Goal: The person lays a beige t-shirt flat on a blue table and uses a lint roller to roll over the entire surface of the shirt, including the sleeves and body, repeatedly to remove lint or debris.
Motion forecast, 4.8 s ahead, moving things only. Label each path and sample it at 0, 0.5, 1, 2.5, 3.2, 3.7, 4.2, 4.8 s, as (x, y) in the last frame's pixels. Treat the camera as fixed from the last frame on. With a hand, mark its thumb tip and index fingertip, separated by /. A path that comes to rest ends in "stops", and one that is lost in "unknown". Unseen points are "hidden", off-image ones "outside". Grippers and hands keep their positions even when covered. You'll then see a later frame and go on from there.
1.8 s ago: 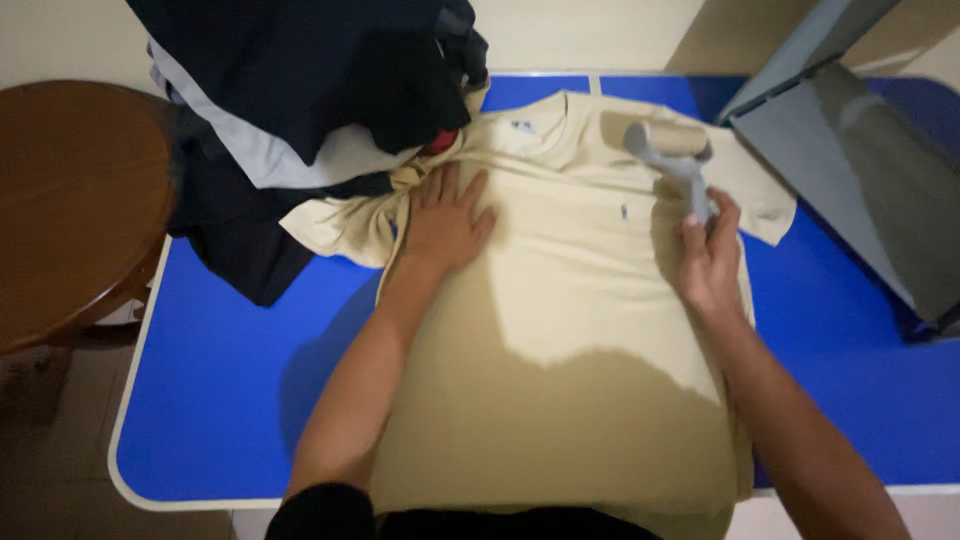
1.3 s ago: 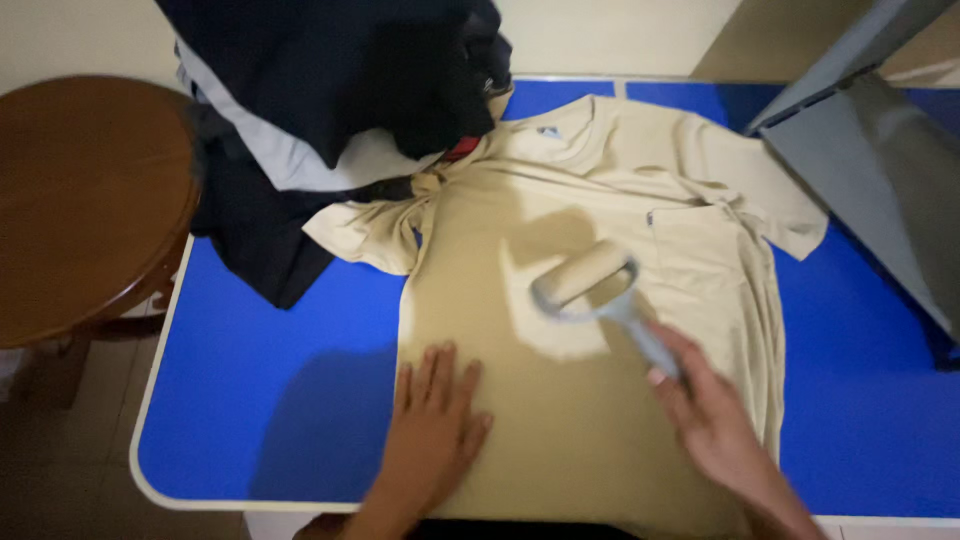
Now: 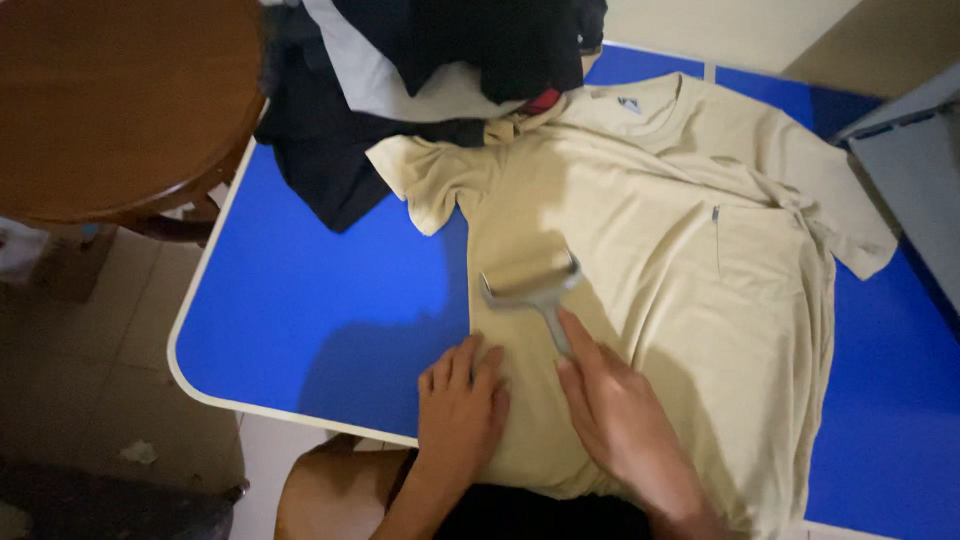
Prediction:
gray-handled lint roller: (542, 295) (527, 263) (554, 266) (631, 301) (703, 279) (770, 325) (759, 315) (813, 312)
left hand: (505, 391)/(497, 357) (496, 413)/(509, 398) (449, 268)/(438, 252) (444, 196)/(430, 163) (525, 364)/(512, 307) (636, 477)/(665, 418) outside/(710, 489) (532, 271)/(519, 218)
right hand: (563, 365)/(568, 309) (548, 320)/(552, 270) (576, 321)/(582, 273) (676, 357)/(672, 318) (715, 351)/(734, 306) (799, 406)/(816, 363) (782, 391)/(799, 346) (822, 389)/(845, 350)

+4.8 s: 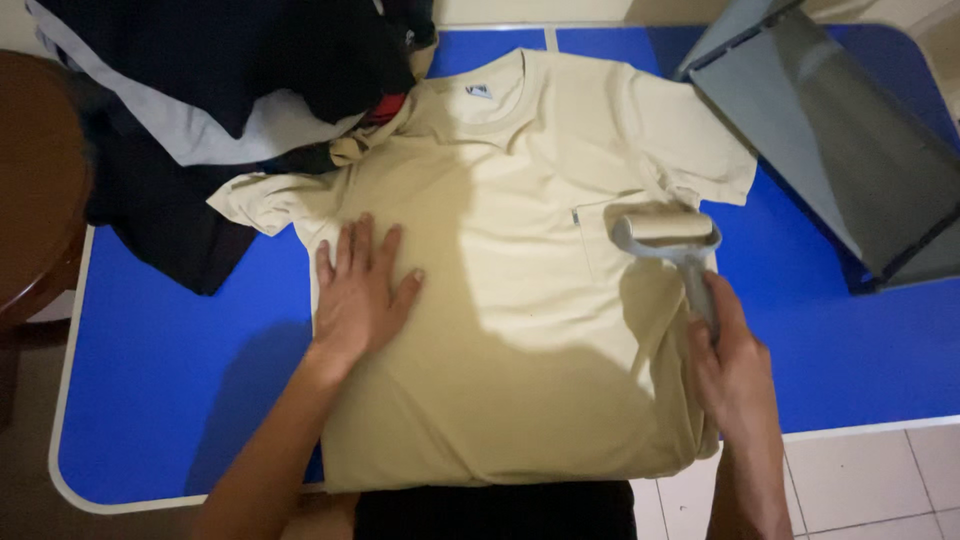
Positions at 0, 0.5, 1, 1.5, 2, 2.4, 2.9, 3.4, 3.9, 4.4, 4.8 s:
gray-handled lint roller: (679, 252) (660, 246) (690, 251) (660, 243) (639, 249) (622, 220) (571, 199) (530, 218) (497, 220) (490, 213) (498, 267)
left hand: (418, 281)/(392, 231) (541, 203)/(541, 174) (528, 206)/(522, 165) (518, 223)/(505, 181) (422, 272)/(407, 227) (383, 282)/(365, 237) (362, 266)/(345, 232) (387, 258)/(369, 230) (405, 223)/(392, 182) (344, 283)/(330, 242) (344, 286)/(326, 245)
right hand: (701, 324)/(715, 280) (674, 315)/(693, 267) (701, 308)/(726, 266) (672, 304)/(694, 260) (664, 317)/(679, 268) (641, 277)/(657, 232) (591, 260)/(605, 213) (548, 281)/(559, 230) (519, 288)/(530, 239) (508, 285)/(522, 232) (523, 333)/(531, 275)

